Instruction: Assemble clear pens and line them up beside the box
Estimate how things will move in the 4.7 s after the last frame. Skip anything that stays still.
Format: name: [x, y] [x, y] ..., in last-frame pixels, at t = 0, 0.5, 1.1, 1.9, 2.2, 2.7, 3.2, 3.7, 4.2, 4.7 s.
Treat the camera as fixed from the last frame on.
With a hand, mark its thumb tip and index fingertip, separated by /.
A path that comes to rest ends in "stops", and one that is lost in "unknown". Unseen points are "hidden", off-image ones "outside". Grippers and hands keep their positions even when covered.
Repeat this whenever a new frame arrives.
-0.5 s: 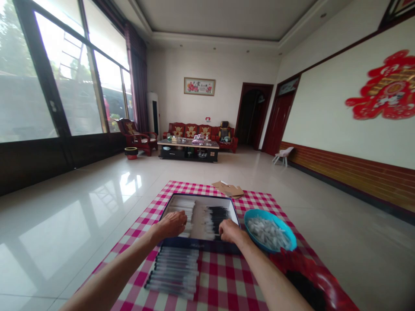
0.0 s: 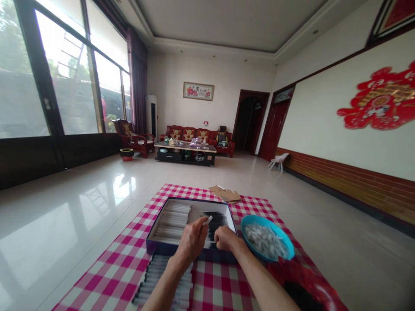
clear pen barrel: [205, 223] [204, 225] [210, 230] [220, 235] [215, 234] [195, 285] outside [219, 291] [216, 292] [216, 291]
black ink refill: hidden hidden [231, 221] [228, 228] [220, 228] hidden hidden hidden hidden hidden
small black pen end plug: hidden hidden hidden hidden hidden hidden hidden [245, 278] [240, 284] [240, 285]
left hand: [204, 224]/[209, 219] [206, 225]/[209, 222] [213, 229]/[217, 223] [222, 237]/[225, 234] [218, 235]/[220, 226] [234, 269]/[238, 272] [243, 302]/[247, 309] [232, 292]/[239, 276] [232, 291]/[239, 287] [234, 290]/[237, 299]

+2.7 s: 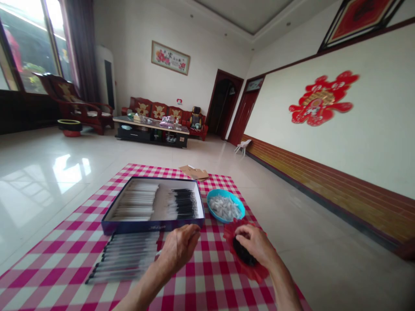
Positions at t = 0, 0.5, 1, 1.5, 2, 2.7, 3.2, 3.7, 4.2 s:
clear pen barrel: [160, 252] [168, 271] [183, 252] [180, 254] [180, 252] stops
small black pen end plug: hidden hidden [206, 237] [201, 243] stops
left hand: [197, 232]/[201, 234] [203, 255]/[206, 259] [194, 250]/[201, 237] [194, 250]/[201, 245] [196, 248]/[198, 254] [196, 246]/[197, 250] [196, 246]/[197, 251] stops
right hand: [239, 234]/[235, 234] [239, 240]/[236, 243] [208, 237]/[205, 233] [204, 243]/[201, 240] [204, 245]/[200, 243] [205, 245]/[201, 241] [204, 244]/[201, 245] stops

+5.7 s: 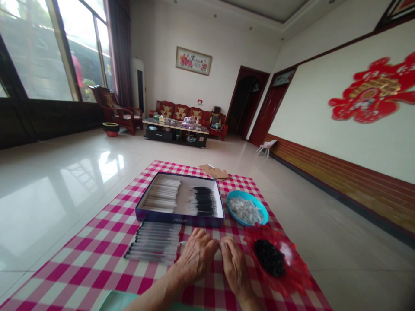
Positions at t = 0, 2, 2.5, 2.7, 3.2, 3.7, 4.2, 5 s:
clear pen barrel: [200, 244] [203, 229] [213, 230] [214, 230] [214, 236] [215, 237] [215, 239] [217, 243]
clear pen cap: hidden hidden hidden hidden [235, 205] [225, 233] [226, 234] [227, 238]
left hand: [213, 249]/[215, 252] [206, 227]/[210, 223] [212, 234]/[216, 230] [212, 235]/[216, 233] [214, 239]/[219, 230] [213, 242]/[220, 233] [214, 243]/[219, 234] [216, 246]/[223, 240]
right hand: [224, 243]/[220, 248] [224, 241]/[215, 250] [239, 207]/[231, 205] [237, 207]/[231, 209] [235, 206]/[232, 202] [227, 235]/[224, 232] [228, 236]/[228, 229] [227, 239]/[225, 235]

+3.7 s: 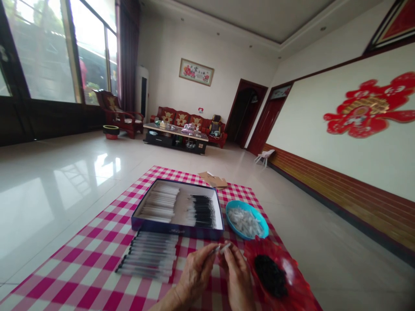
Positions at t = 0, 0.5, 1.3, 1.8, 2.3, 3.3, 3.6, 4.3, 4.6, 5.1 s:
clear pen barrel: [214, 251] [214, 253] [216, 258] [215, 258] [214, 259] [214, 260] [214, 260] [216, 260] [217, 260] [198, 257]
clear pen cap: [225, 247] [226, 248] [227, 253] [223, 253] [222, 254] [222, 255] [222, 256] [223, 257] [224, 256] [211, 254]
left hand: [212, 256]/[219, 247] [213, 258]/[219, 248] [215, 262]/[222, 255] [216, 257]/[218, 267] [215, 259]/[223, 252] [216, 261]/[224, 249] [215, 262]/[223, 249] [214, 266]/[223, 252] [215, 265]/[223, 251] [197, 261]/[203, 257]

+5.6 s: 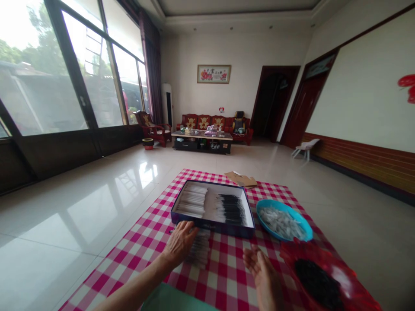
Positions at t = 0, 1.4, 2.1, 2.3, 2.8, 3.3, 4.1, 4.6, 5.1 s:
clear pen barrel: hidden hidden hidden hidden [206, 204] [215, 208] [245, 235] [244, 234] [236, 229]
black ink refill: hidden hidden hidden hidden hidden [222, 199] [258, 227] [254, 229] [239, 226]
left hand: [194, 233]/[198, 233] [199, 213]/[200, 216] [201, 209]/[200, 205] [200, 203]/[197, 208] [205, 206]/[208, 206] [215, 211]/[218, 212] [242, 237]/[246, 244] [243, 236]/[246, 242] [239, 231]/[243, 229]
right hand: [260, 252]/[253, 247] [252, 254]/[247, 248] [236, 217]/[231, 215] [230, 214]/[224, 214] [222, 217]/[223, 212] [227, 203]/[225, 203] [272, 220]/[280, 212] [265, 223]/[268, 217] [244, 233]/[237, 224]

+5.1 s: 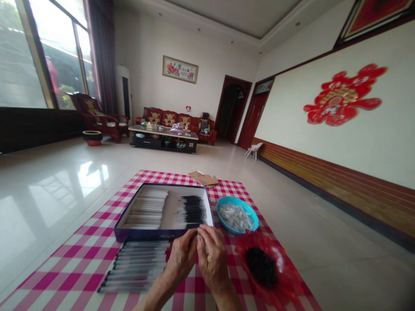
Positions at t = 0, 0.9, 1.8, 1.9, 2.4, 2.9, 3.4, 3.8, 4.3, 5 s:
clear pen barrel: [195, 235] [211, 250] [215, 256] [215, 256] [208, 252] [204, 241] stops
small black pen end plug: hidden hidden [232, 248] [225, 251] [213, 250] [214, 232] [205, 241] [210, 239] [209, 238] [207, 240]
left hand: [198, 237]/[203, 233] [213, 255]/[217, 252] [216, 261]/[220, 260] [216, 260]/[220, 256] [212, 254]/[210, 262] [206, 244]/[209, 244] [205, 244]/[200, 256] [205, 244]/[207, 258] [205, 245]/[208, 244] [205, 246]/[208, 245]
right hand: [202, 238]/[197, 229] [259, 253]/[256, 255] [235, 250]/[231, 249] [229, 253]/[225, 252] [221, 255]/[211, 253] [213, 235]/[213, 233] [211, 245]/[202, 242] [213, 240]/[209, 241] [213, 236]/[209, 234] [212, 239]/[207, 239]

